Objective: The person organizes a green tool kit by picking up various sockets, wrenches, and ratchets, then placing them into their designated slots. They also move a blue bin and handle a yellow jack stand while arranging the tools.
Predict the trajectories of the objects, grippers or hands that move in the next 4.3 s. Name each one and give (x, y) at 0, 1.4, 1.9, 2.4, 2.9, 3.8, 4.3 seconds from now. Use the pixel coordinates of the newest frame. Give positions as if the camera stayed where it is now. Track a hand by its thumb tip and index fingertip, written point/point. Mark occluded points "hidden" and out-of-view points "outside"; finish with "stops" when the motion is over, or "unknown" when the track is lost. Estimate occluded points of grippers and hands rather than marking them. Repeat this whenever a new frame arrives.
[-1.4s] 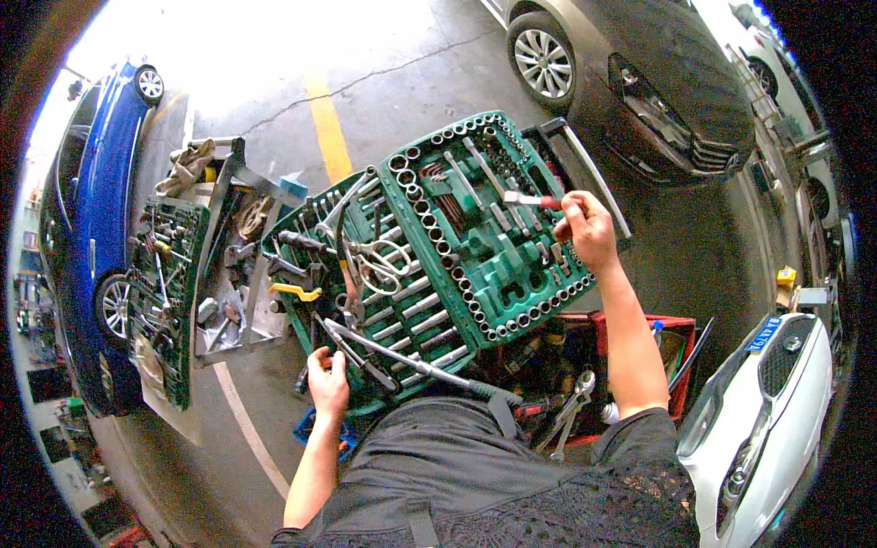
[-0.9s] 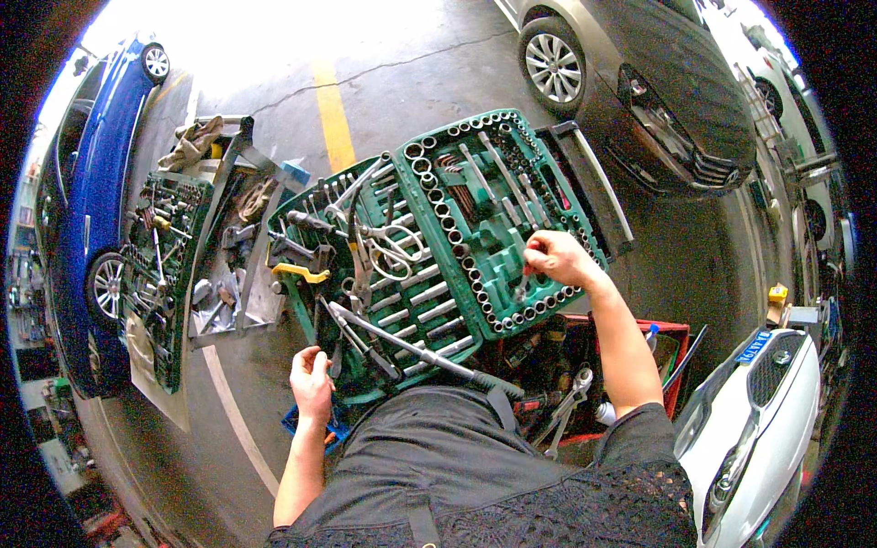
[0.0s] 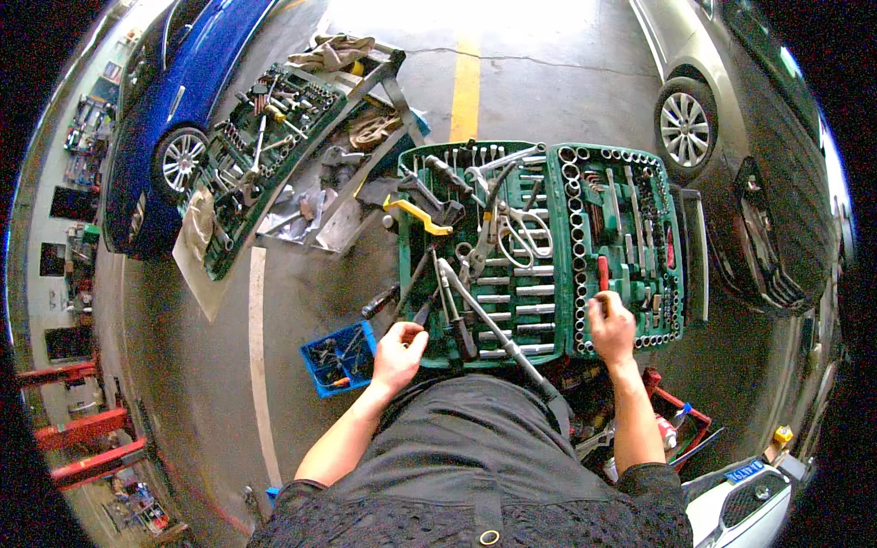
deep chrome socket: hidden (345, 391) (327, 434) (316, 451) (311, 461) (387, 471) (436, 472)
left hand: (425, 335)/(421, 331) (335, 377)/(340, 374) (319, 426)/(322, 421) (309, 447)/(312, 439) (300, 454)/(304, 448) (426, 482)/(423, 478) (438, 464)/(443, 456)
right hand: (590, 300)/(596, 298) (431, 374)/(446, 365) (370, 400)/(377, 388) (352, 412)/(358, 402) (385, 434)/(393, 420) (410, 497)/(432, 475) (533, 462)/(546, 452)

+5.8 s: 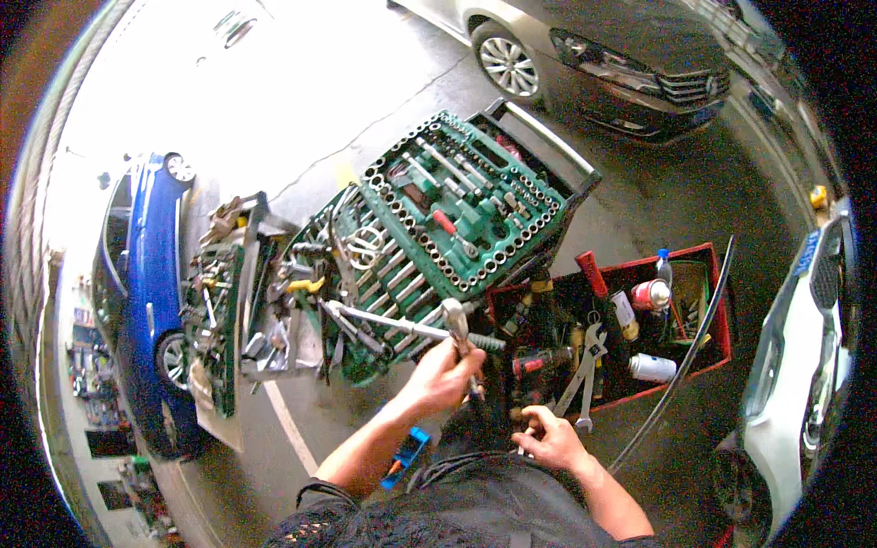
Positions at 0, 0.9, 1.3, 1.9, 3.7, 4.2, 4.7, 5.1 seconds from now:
large black-handled ratchet: (465, 349) (465, 205) (443, 238) (497, 270) (467, 204) stops
long chrome extension bar: (454, 169) (454, 169) (454, 169) (454, 169) (446, 165) (472, 143) (533, 242) (565, 292)
left hand: (481, 355)/(473, 359) (469, 220)/(478, 212) (452, 250)/(453, 247) (487, 253)/(484, 244) (385, 268)/(386, 283) (413, 232)/(412, 231) (461, 180)/(460, 181) (463, 180)/(463, 183)
right hand: (515, 440)/(524, 415) (541, 463)/(553, 458) (546, 458)/(557, 453) (507, 319)/(522, 299) (463, 178)/(469, 183) (483, 162)/(493, 171) (530, 280)/(535, 286) (556, 326)/(558, 329)

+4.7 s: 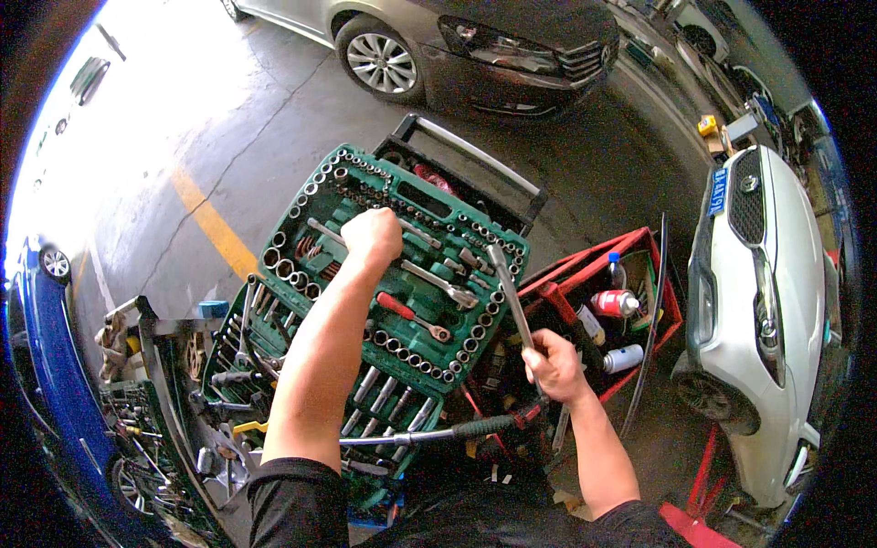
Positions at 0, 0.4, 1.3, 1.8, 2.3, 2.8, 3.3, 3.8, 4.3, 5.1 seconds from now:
long chrome extension bar: (517, 308) (554, 345) (548, 372) (515, 360) (432, 307) (440, 314) stops
left hand: (389, 234)/(386, 235) (391, 234)/(389, 236) (384, 228)/(380, 227) (378, 237)/(364, 236) (391, 241)/(381, 239) (387, 250)/(383, 249) stops
right hand: (524, 351)/(523, 349) (554, 379)/(551, 378) (549, 409)/(546, 404) (531, 396)/(533, 387) (456, 334)/(473, 328) (397, 255)/(406, 241) (389, 253)/(407, 238) (395, 249)/(401, 239) (403, 245)/(409, 240) (408, 251)/(407, 240)

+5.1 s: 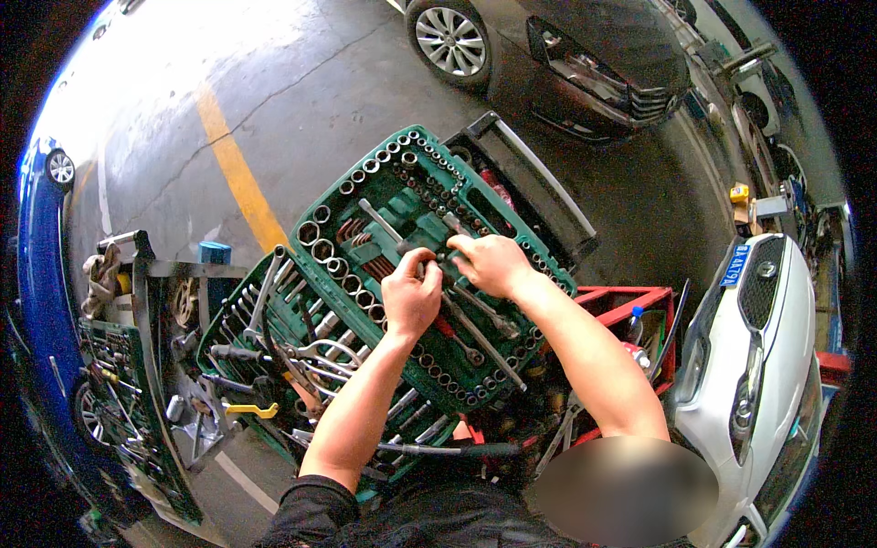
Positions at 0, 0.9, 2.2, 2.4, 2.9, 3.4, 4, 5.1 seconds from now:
deep chrome socket: hidden hidden hidden hidden hidden hidden (500, 450) outside
short chrome socket: hidden (456, 246) (552, 294) (549, 296) (552, 301) hidden hidden (500, 530)
left hand: (434, 261)/(431, 256) (436, 261)/(433, 256) (433, 260)/(425, 247) (439, 260)/(431, 250) (398, 167)/(392, 159) (405, 155)/(399, 157) (497, 450)/(491, 447) outside/(474, 532)
right hand: (457, 261)/(458, 248) (461, 247)/(461, 244) (549, 301)/(554, 293) (548, 299)/(553, 291) (550, 300)/(553, 296) (569, 318)/(575, 307) (547, 459)/(545, 448) (508, 537)/(490, 529)

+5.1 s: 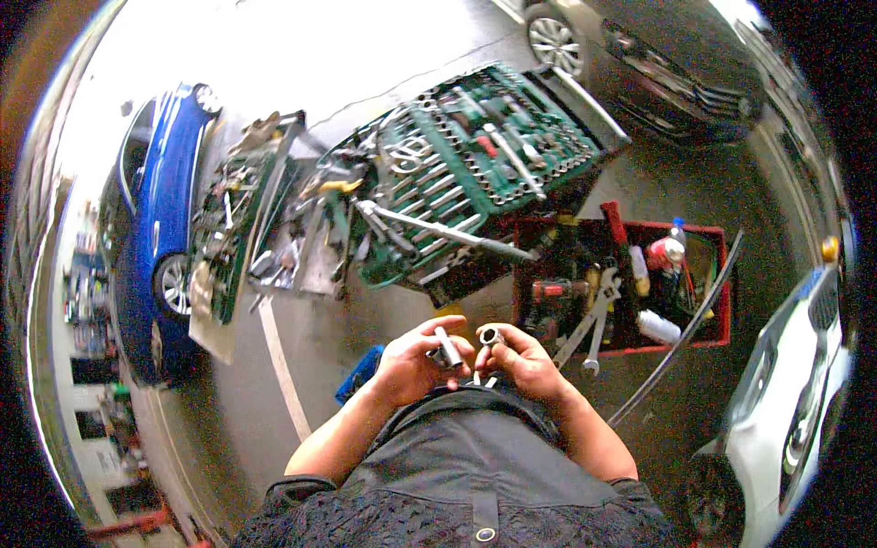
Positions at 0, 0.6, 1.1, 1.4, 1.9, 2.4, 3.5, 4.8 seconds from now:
deep chrome socket: (447, 347) (342, 388) (298, 405) (296, 419) (225, 346) hidden hidden hidden
short chrome socket: (488, 336) (426, 354) (366, 348) (302, 316) hidden hidden hidden hidden
stained beige cloth: (203, 290) (203, 290) (203, 290) (203, 290) (203, 290) (203, 290) (197, 336) (201, 335)
green-handled screwdriver: hidden hidden hidden hidden hidden hidden (222, 282) (202, 280)
left hand: (435, 334)/(459, 319) (337, 369)/(343, 374) (292, 391)/(294, 387) (285, 405)/(289, 403) (218, 338)/(222, 334) (234, 238)/(235, 245) (213, 353)/(209, 350) (209, 281)/(214, 287)
right hand: (493, 347)/(479, 334) (421, 343)/(415, 353) (361, 335)/(363, 335) (302, 309)/(298, 306) (248, 227)/(252, 220) (264, 203)/(269, 191) (264, 189)/(270, 180) (231, 216)/(239, 218)

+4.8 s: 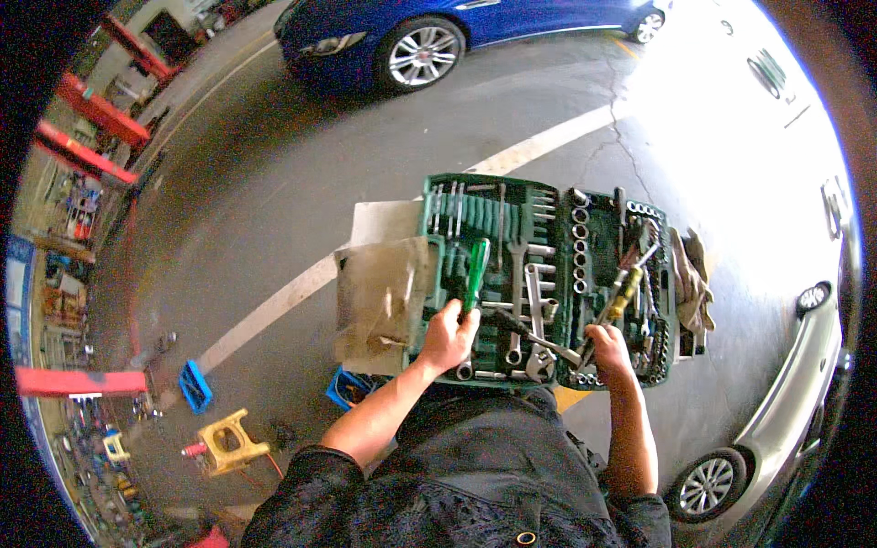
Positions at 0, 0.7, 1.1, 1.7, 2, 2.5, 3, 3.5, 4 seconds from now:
green-handled screwdriver: (473, 285) (383, 299) hidden hidden hidden (386, 288) stops
bunch of yellow screwdriver and socket wrenches: (611, 312) (470, 276) (370, 271) (401, 277) stops
left hand: (475, 311)/(466, 318) (381, 320)/(367, 319) (337, 298)/(348, 309) (381, 290)/(377, 298) (387, 284)/(375, 292) (382, 282)/(365, 288) (373, 250)/(363, 254) (521, 326)/(506, 321) (520, 317)/(522, 318)
right hand: (590, 326)/(585, 336) (458, 282)/(458, 297) (355, 286)/(352, 302) (400, 315)/(413, 317) (410, 323)/(434, 326) (587, 364)/(580, 371) (580, 390)/(580, 390) (533, 341)/(538, 341) (519, 329)/(520, 334)

